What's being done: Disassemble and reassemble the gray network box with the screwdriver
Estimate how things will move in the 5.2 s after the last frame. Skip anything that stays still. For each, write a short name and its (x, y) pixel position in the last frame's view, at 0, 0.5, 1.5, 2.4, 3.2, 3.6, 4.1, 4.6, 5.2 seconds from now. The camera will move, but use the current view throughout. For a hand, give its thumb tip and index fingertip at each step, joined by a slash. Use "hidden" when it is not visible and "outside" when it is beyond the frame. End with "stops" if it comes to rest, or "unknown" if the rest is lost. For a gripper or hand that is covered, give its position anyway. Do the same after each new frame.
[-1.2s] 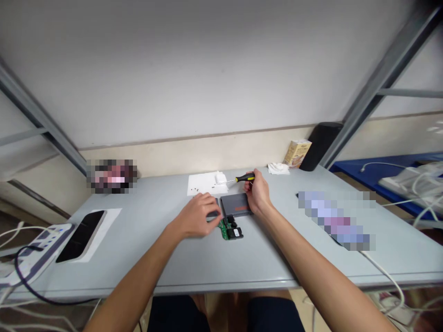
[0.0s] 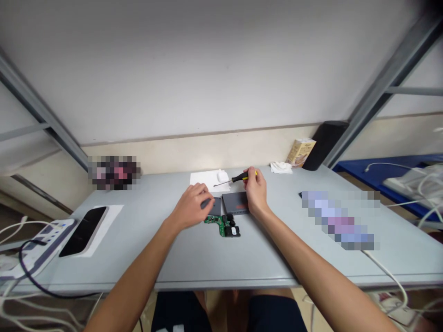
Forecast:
black and yellow screwdriver: (237, 178) (240, 177) (240, 178) (238, 178) (240, 177) (238, 182) (241, 181) (234, 185) (256, 178)
left hand: (212, 199)/(213, 205) (225, 225)/(230, 220) (213, 211)/(216, 212) (212, 209)/(215, 209) (213, 204)/(217, 206) (204, 194)/(206, 199) (193, 189)/(195, 194) (191, 188)/(195, 189) (189, 186)/(193, 189)
right hand: (252, 165)/(245, 173) (257, 165)/(249, 172) (257, 166)/(248, 172) (254, 168)/(245, 173) (259, 160)/(250, 168) (250, 164)/(243, 175) (252, 164)/(246, 175) (239, 171)/(236, 180) (265, 164)/(261, 171)

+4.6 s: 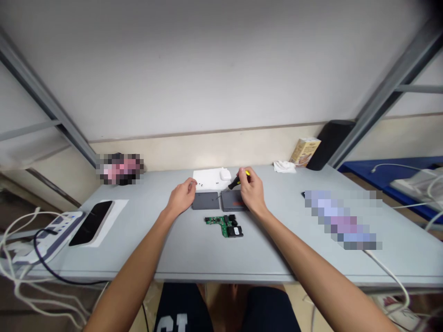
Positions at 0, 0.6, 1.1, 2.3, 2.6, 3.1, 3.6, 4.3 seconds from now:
black and yellow screwdriver: (235, 183) (258, 176) (237, 210) (229, 202) stops
green circuit board: (227, 224) (227, 224) (227, 225) (216, 195) (214, 200) stops
left hand: (193, 186)/(197, 187) (191, 183)/(195, 186) (191, 184)/(194, 188) (191, 191)/(197, 190) (193, 190)/(199, 191) (193, 193)/(198, 194) stops
right hand: (241, 169)/(238, 178) (266, 162)/(263, 169) (224, 229)/(219, 217) (219, 204)/(214, 202) (215, 208)/(212, 201) (219, 208)/(213, 197) (215, 206)/(211, 197) (218, 208)/(214, 204)

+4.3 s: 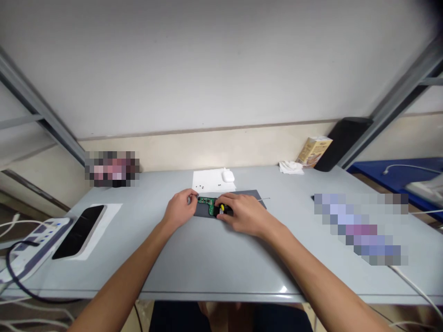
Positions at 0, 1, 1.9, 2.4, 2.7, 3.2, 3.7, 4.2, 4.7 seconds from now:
black and yellow screwdriver: (234, 206) (240, 197) (240, 178) (241, 179) (237, 181) (241, 180) (235, 187) (235, 186) (236, 183)
left hand: (193, 197)/(198, 197) (199, 196)/(204, 194) (217, 216)/(220, 199) (217, 217)/(220, 200) (217, 216)/(220, 200) (207, 199)/(211, 192) (207, 197)/(206, 198) (206, 196)/(206, 200) (207, 199)/(209, 202)
right hand: (221, 214)/(216, 209) (228, 197)/(219, 193) (247, 171)/(243, 176) (240, 175)/(240, 179) (238, 176)/(238, 181) (244, 173)/(242, 178) (241, 175)/(237, 183) (242, 175)/(238, 184) (242, 173)/(242, 171)

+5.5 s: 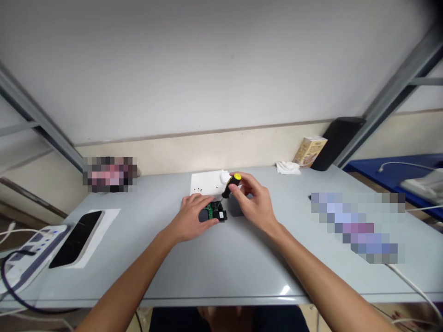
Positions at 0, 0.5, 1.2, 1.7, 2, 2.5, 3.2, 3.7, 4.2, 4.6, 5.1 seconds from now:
black and yellow screwdriver: (228, 189) (228, 190) (222, 192) (219, 188) (226, 186) (224, 187) (230, 188) (230, 187) (226, 189) stops
left hand: (216, 219)/(218, 199) (217, 219)/(219, 203) (217, 219)/(217, 205) (218, 219)/(215, 213) stops
right hand: (231, 185)/(231, 176) (229, 187)/(228, 178) (222, 191)/(220, 184) (216, 186)/(216, 183) (218, 180)/(234, 178) (229, 166)/(221, 177) (228, 173)/(235, 177) (231, 169)/(233, 179) (226, 175)/(225, 179) (232, 166)/(225, 172) (235, 165)/(222, 169)

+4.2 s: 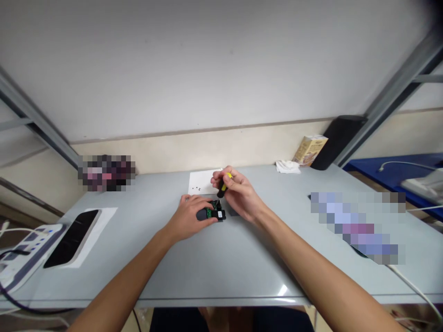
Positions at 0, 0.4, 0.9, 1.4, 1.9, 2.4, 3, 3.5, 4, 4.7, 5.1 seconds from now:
black and yellow screwdriver: (223, 188) (222, 186) (223, 186) (225, 185) (227, 186) (227, 188) (225, 187) (225, 186) (220, 187) (229, 178) (225, 180)
left hand: (216, 219)/(213, 212) (216, 219)/(212, 211) (216, 218)/(213, 212) (216, 219)/(213, 213) (216, 219)/(213, 212) (216, 218)/(214, 212) (215, 219)/(211, 212) (216, 217)/(213, 211) (216, 218)/(213, 213) (207, 203)/(212, 203) (200, 198)/(200, 195)
right hand: (223, 174)/(223, 178) (230, 165)/(223, 171) (232, 164)/(220, 168) (235, 161)/(224, 166) (236, 159)/(230, 168) (234, 161)/(228, 173) (234, 162)/(226, 169) (233, 163)/(219, 169) (222, 171)/(214, 174) (230, 169)/(231, 172) (235, 163)/(230, 171)

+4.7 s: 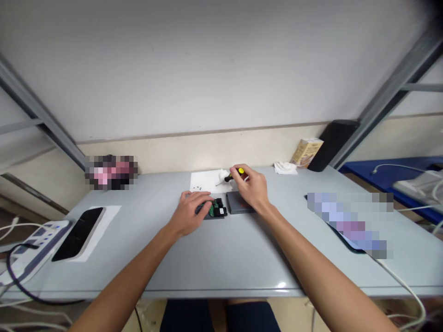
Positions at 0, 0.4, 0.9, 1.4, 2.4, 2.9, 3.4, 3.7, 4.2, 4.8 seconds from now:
black and yellow screwdriver: (230, 177) (226, 179) (224, 180) (223, 181) (207, 185) stops
left hand: (208, 201)/(213, 201) (202, 197)/(202, 194) (201, 194)/(202, 197) (201, 196)/(206, 197) (200, 197)/(201, 207) (199, 196)/(198, 207) (200, 197)/(198, 206) (200, 197)/(198, 207) (200, 197)/(199, 206) (200, 197)/(200, 205)
right hand: (231, 169)/(232, 172) (235, 163)/(231, 171) (232, 165)/(228, 173) (230, 167)/(228, 174) (203, 178)/(201, 179) (198, 169)/(197, 177) (200, 169)/(198, 179) (199, 170)/(200, 175) (200, 169)/(201, 173) (199, 171)/(207, 172)

